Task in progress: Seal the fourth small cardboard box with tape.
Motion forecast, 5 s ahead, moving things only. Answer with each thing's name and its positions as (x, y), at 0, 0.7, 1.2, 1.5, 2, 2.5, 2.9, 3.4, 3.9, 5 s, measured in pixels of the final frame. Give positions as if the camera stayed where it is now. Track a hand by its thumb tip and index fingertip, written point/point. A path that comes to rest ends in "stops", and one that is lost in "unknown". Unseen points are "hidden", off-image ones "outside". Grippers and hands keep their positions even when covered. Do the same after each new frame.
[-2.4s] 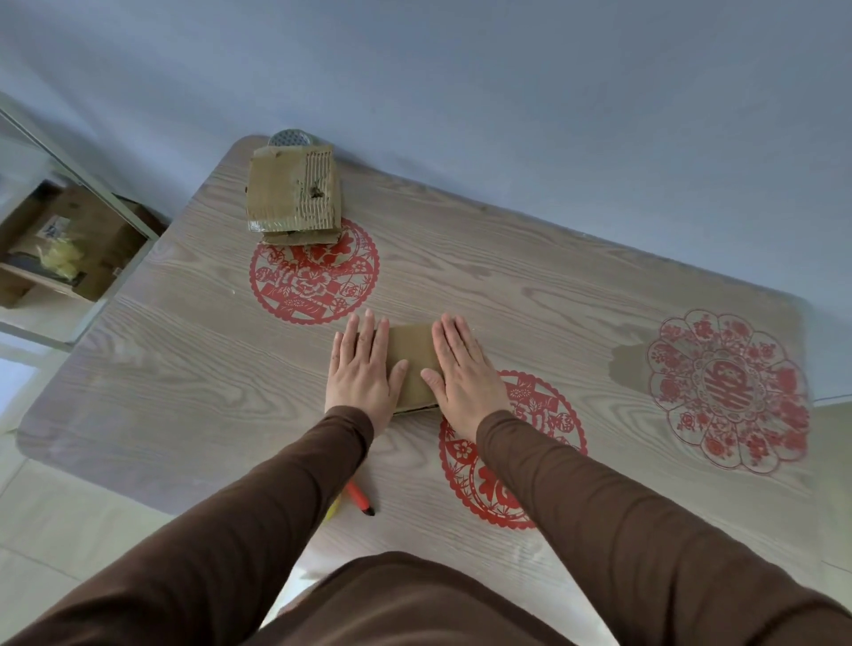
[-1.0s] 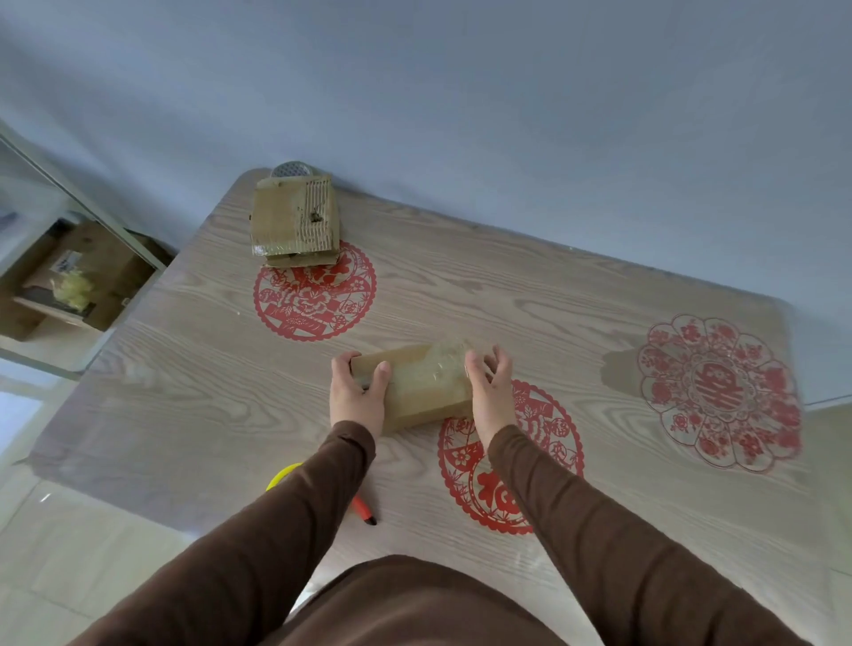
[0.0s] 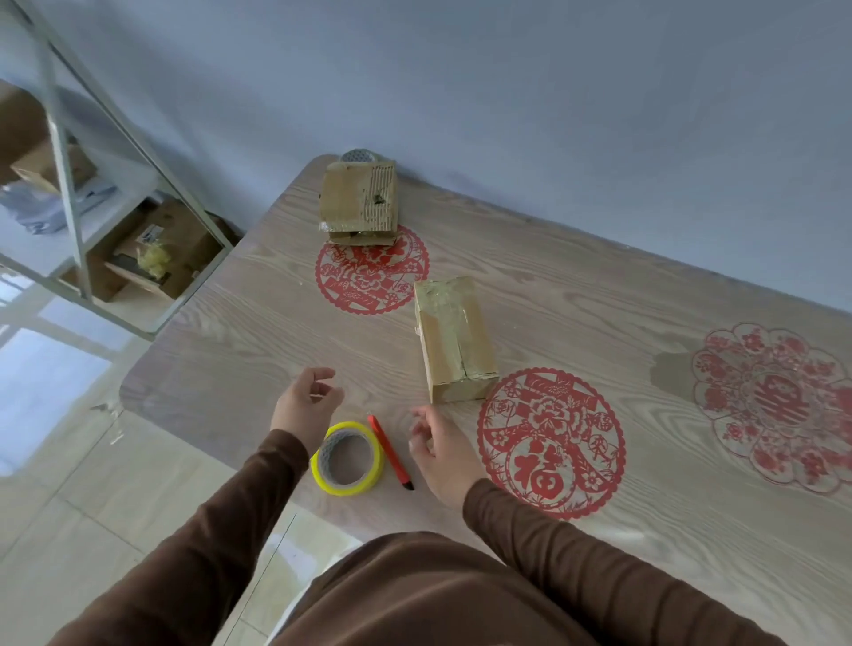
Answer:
yellow tape roll: (346, 458) (364, 470) (409, 471) (446, 450) (500, 423) (525, 425) (504, 375) (494, 358) (508, 353) (499, 381)
red utility knife: (390, 452) (378, 421) (494, 335) (488, 385) (504, 415) (510, 424) (492, 398) (484, 411) (486, 410) (499, 410)
left hand: (345, 389)/(336, 379) (380, 432)/(385, 415) (422, 409)/(429, 409) (437, 385)/(442, 380) (457, 348)/(457, 359) (453, 259)/(448, 269) (447, 270)/(442, 274) (436, 279)/(437, 289) (470, 303)/(459, 261) (470, 385)/(470, 327)
right hand: (413, 437)/(408, 413) (396, 427)/(389, 419) (492, 348)/(489, 336) (468, 394)/(489, 410) (462, 408)/(463, 376) (485, 417)/(478, 386) (475, 397)/(471, 370) (467, 409)/(471, 371) (467, 407)/(471, 371) (475, 410)/(485, 383)

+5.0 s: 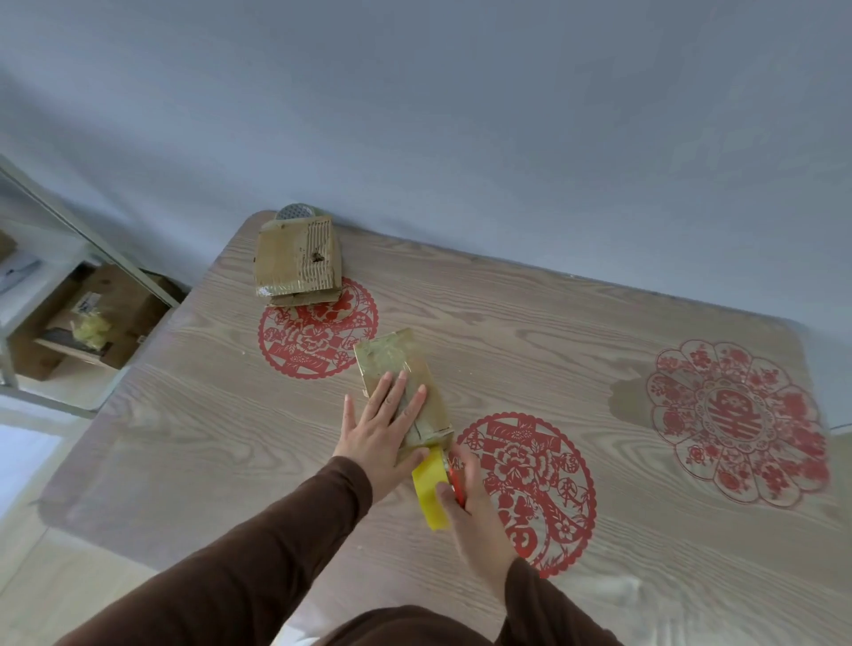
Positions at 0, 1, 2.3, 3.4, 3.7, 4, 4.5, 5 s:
small cardboard box with white label: (403, 389) (373, 432) (376, 434) (379, 413) (383, 409) (388, 406) (365, 423) (381, 447)
yellow tape roll: (433, 486) (352, 382) (352, 387) (455, 487) (440, 480) (441, 484) (410, 435) (375, 436)
red utility knife: (457, 480) (401, 391) (396, 389) (452, 455) (451, 452) (451, 459) (473, 448) (430, 428)
left hand: (428, 448)/(421, 385) (341, 377)/(355, 378) (344, 376)/(355, 376) (348, 368)/(346, 343) (420, 441)/(396, 374) (422, 438)/(406, 366) (354, 387)/(353, 375) (338, 396)/(352, 368)
right hand: (434, 479)/(442, 445) (367, 393)/(361, 331) (366, 394)/(354, 336) (438, 455)/(418, 427) (433, 449)/(421, 424) (432, 453)/(414, 418) (430, 441)/(422, 382) (395, 432)/(394, 411)

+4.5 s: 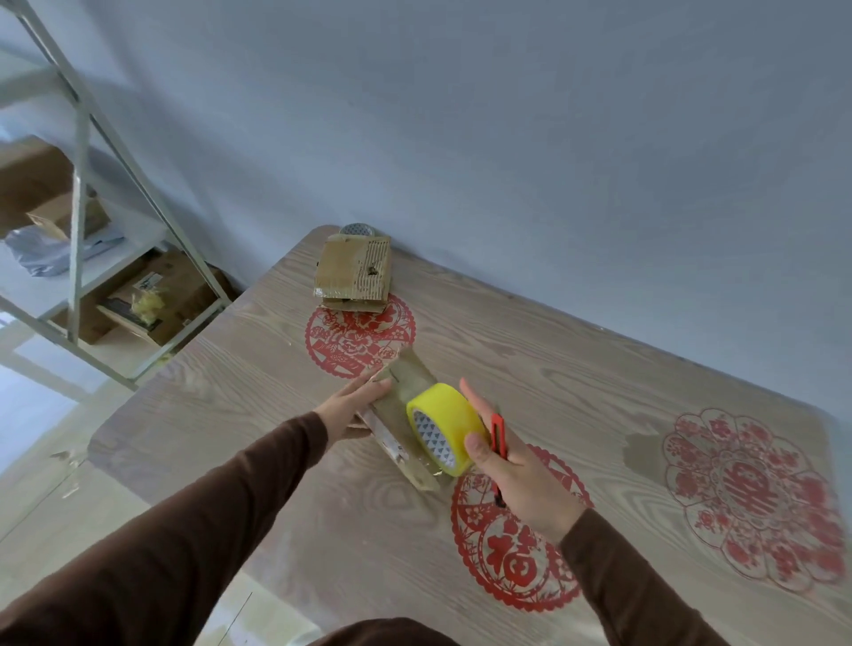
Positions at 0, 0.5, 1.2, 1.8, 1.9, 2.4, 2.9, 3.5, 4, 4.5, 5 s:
small cardboard box with white label: (401, 417) (409, 444) (416, 435) (418, 436) (420, 434) (413, 412) (432, 403) stops
yellow tape roll: (445, 429) (407, 427) (490, 536) (473, 532) (469, 530) (443, 531) (402, 512) (405, 509) (402, 505) (383, 510) (366, 525)
red utility knife: (499, 450) (460, 432) (486, 492) (484, 501) (481, 508) (475, 529) (441, 516) (435, 468) (462, 471) (448, 437) (406, 443)
left hand: (398, 382)/(393, 375) (378, 390)/(392, 370) (405, 425)/(404, 378) (445, 478)/(418, 400) (447, 472)/(422, 404) (414, 465)/(459, 440) (403, 466)/(406, 475) (413, 464)/(416, 471) (412, 457)/(408, 465) (397, 470)/(398, 476) (388, 473)/(390, 479)
right hand: (462, 436)/(461, 385) (429, 425)/(427, 412) (474, 491)/(462, 474) (464, 498)/(450, 475) (464, 505)/(449, 473) (449, 517)/(438, 482) (412, 506)/(404, 476) (441, 460)/(455, 483) (464, 461)/(473, 486) (449, 442)/(450, 438) (416, 456)/(411, 432)

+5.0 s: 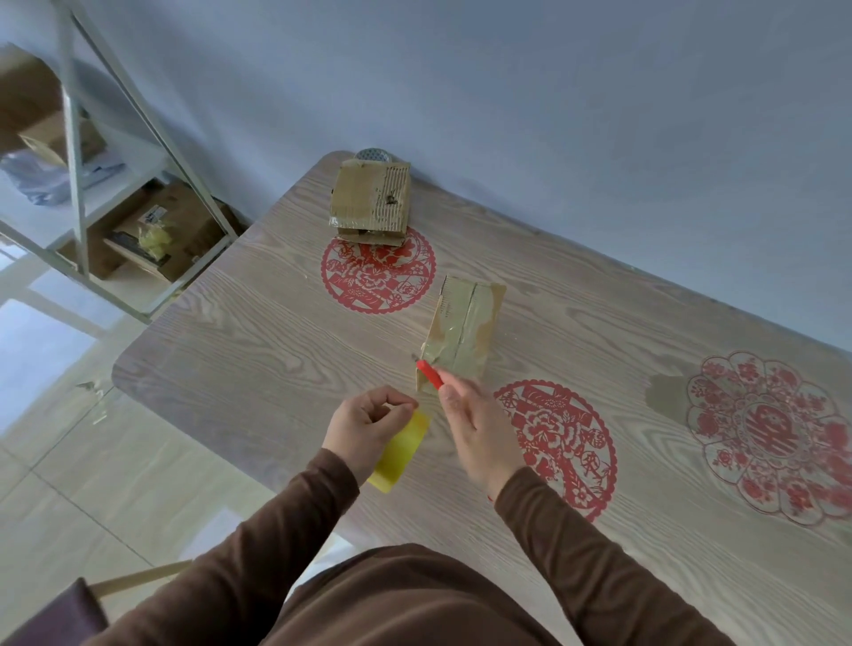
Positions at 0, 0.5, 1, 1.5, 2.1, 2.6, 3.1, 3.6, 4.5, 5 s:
small cardboard box with white label: (461, 333) (461, 333) (461, 333) (461, 333) (461, 333) (462, 335) (464, 332) (464, 378) (472, 384) (476, 387)
yellow tape roll: (397, 450) (378, 456) (332, 434) (293, 380) (307, 393) stops
red utility knife: (431, 376) (384, 398) (348, 421) (336, 384) stops
left hand: (415, 403)/(416, 409) (392, 407)/(394, 409) (349, 406)/(334, 402) (335, 371)/(280, 342) (347, 389)/(291, 352) (437, 380)/(441, 332) (435, 385)/(443, 333) (498, 440)/(493, 393) (466, 408)/(461, 356) (423, 345)/(425, 366)
right hand: (444, 387)/(437, 364) (398, 405)/(401, 410) (358, 416)/(364, 387) (405, 443)/(404, 428) (472, 411)/(487, 398) (448, 383)/(460, 351) (449, 386)/(464, 347) (527, 380)/(498, 381) (475, 409)/(486, 361) (543, 365)/(535, 366)

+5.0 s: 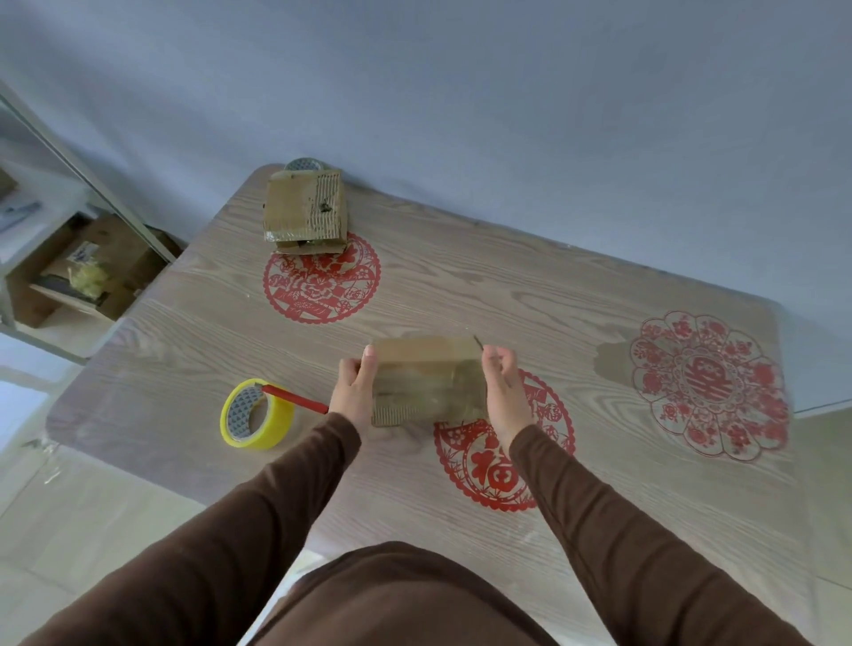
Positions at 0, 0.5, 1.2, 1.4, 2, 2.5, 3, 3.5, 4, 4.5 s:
small cardboard box with white label: (426, 381) (424, 397) (428, 390) (427, 395) (429, 394) (429, 395) (426, 407) (448, 444) (475, 477) (646, 609)
left hand: (369, 348)/(376, 368) (392, 364)/(363, 343) (384, 357)/(378, 356) (382, 399)/(377, 370) (428, 410)/(424, 364) (376, 365)/(374, 380) (388, 380)/(376, 365) (417, 444)/(393, 449) (450, 491)/(438, 458) (587, 603)/(575, 555)
right hand: (486, 349)/(481, 352) (466, 367)/(489, 351) (474, 364)/(480, 351) (472, 404)/(482, 384) (438, 406)/(443, 365) (485, 374)/(486, 385) (474, 382)/(486, 366) (489, 376)/(517, 363) (493, 507)/(502, 493) outside/(658, 617)

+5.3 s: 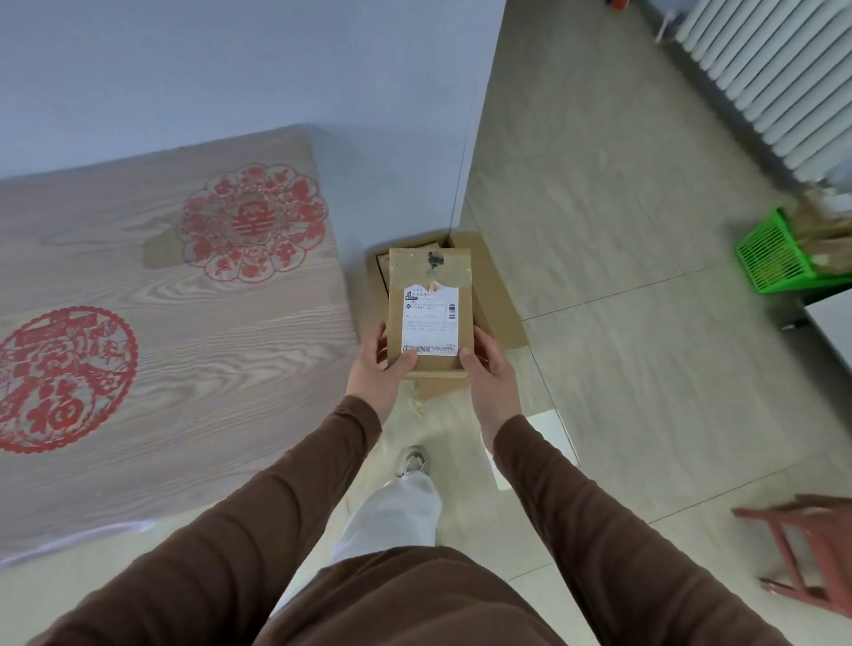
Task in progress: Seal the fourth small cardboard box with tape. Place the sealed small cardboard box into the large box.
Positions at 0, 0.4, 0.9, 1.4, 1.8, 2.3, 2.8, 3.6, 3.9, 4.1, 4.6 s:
small cardboard box with white label: (430, 313) (489, 243) (506, 246) (451, 286) (428, 303) (425, 303) (425, 303) (425, 303) hidden hidden hidden
left hand: (416, 352)/(392, 328) (471, 299)/(458, 289) (490, 297)/(477, 291) (442, 324)/(433, 331) (422, 339)/(414, 348) (422, 336)/(424, 345) (448, 299)/(447, 302) (250, 397)/(252, 388) (93, 565)/(96, 550) (20, 598)/(26, 582) outside
right hand: (462, 352)/(468, 329) (515, 292)/(513, 282) (515, 287)/(517, 281) (462, 312)/(463, 309) (441, 329)/(443, 324) (440, 328)/(442, 321) (468, 282)/(463, 276) (308, 339)/(298, 335) (164, 478)/(151, 472) (89, 499)/(73, 496) outside

